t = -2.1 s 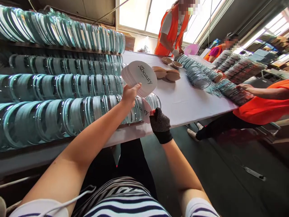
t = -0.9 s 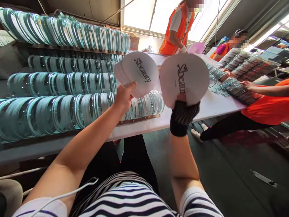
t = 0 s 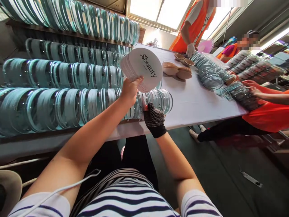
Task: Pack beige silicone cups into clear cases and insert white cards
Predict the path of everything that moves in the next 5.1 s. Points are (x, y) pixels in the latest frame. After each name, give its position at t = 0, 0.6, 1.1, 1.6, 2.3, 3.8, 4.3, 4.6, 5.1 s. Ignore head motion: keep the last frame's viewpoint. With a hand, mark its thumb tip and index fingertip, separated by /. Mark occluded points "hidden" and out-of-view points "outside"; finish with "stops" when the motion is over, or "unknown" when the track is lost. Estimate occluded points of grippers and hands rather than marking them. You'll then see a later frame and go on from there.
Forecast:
stack of white round printed cards: (142, 69) (141, 70) (144, 70) (131, 68) (122, 66) hidden hidden outside (117, 106)
white round printed card: hidden hidden hidden (183, 77) (133, 111) hidden hidden hidden hidden
left hand: (144, 77)/(141, 69) (145, 75)/(141, 69) (149, 80)/(146, 76) (134, 78)/(131, 73) (125, 73)/(122, 67) unknown
right hand: (148, 108)/(148, 109) (144, 116)/(139, 111) (165, 94)/(165, 90) (173, 96)/(180, 90) (138, 109)/(141, 109) (128, 116)/(130, 117) (137, 113)/(138, 114) (150, 110)/(151, 112) (135, 115)/(145, 97)

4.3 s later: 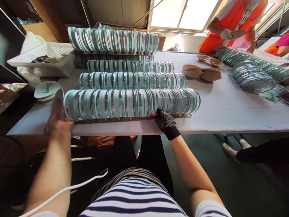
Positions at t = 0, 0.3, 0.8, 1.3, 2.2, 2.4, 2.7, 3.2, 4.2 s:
stack of white round printed cards: hidden (47, 100) (136, 103) (137, 97) (150, 76) (150, 74) (149, 74) (150, 73) (134, 71)
white round printed card: hidden hidden hidden (190, 96) (158, 109) (157, 101) hidden hidden hidden
right hand: (154, 113)/(155, 114) (166, 110)/(167, 113) (151, 112)/(160, 97) (182, 108)/(183, 106) (163, 107)/(165, 108) (160, 107)/(161, 108) (156, 108)/(153, 109) (174, 86)/(175, 79) (146, 108)/(150, 106)

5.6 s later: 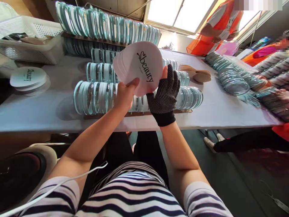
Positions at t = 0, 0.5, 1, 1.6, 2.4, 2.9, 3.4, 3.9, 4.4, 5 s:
stack of white round printed cards: (137, 68) (124, 62) (122, 63) (123, 64) (124, 63) (114, 67) (102, 61) (103, 62) (103, 61) (102, 59)
white round printed card: hidden (184, 74) (135, 100) hidden hidden hidden hidden hidden hidden hidden
white round printed card: hidden hidden hidden hidden hidden (157, 59) (120, 104) (120, 98) hidden hidden
left hand: (141, 80)/(137, 77) (129, 69)/(125, 65) (125, 67)/(120, 61) (126, 67)/(122, 61) (129, 69)/(125, 65) (117, 73)/(115, 69) (106, 64)/(101, 57) (107, 64)/(102, 58) (106, 66)/(100, 58) (108, 65)/(103, 59)
right hand: (151, 88)/(164, 66) (166, 95)/(173, 86) (135, 111)/(137, 102) (133, 108)/(133, 107) (149, 81)/(151, 73) (154, 83)/(158, 73) (123, 112)/(124, 98) (123, 104)/(123, 103) (114, 100)/(115, 101) (126, 95)/(126, 91)

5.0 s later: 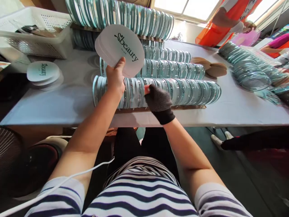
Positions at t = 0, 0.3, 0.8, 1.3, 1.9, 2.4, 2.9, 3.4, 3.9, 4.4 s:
stack of white round printed cards: (120, 50) (126, 55) (85, 31) (104, 52) (102, 51) (99, 49) (98, 42) (103, 56) (50, 75) (60, 97)
white round printed card: hidden hidden (139, 104) (121, 97) hidden hidden hidden hidden hidden hidden
white round printed card: hidden hidden hidden hidden hidden hidden hidden hidden (142, 65) (111, 106)
left hand: (126, 57)/(120, 49) (132, 67)/(128, 62) (97, 46)/(86, 35) (109, 56)/(105, 49) (106, 56)/(102, 51) (106, 56)/(100, 49) (107, 51)/(100, 45) (113, 68)/(109, 62) (52, 77)/(36, 69) (101, 85)/(98, 75)
right hand: (143, 89)/(141, 85) (144, 74)/(151, 50) (149, 107)/(154, 88) (122, 99)/(125, 91) (119, 104)/(118, 104) (120, 87)/(118, 91) (129, 77)/(127, 73) (131, 74)/(139, 46) (148, 78)/(149, 64) (114, 109)/(115, 89)

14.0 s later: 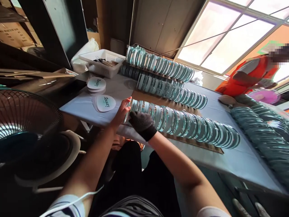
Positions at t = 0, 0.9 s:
left hand: (131, 107)/(130, 102) (142, 111)/(144, 105)
right hand: (130, 117)/(130, 117) (146, 101)/(146, 103)

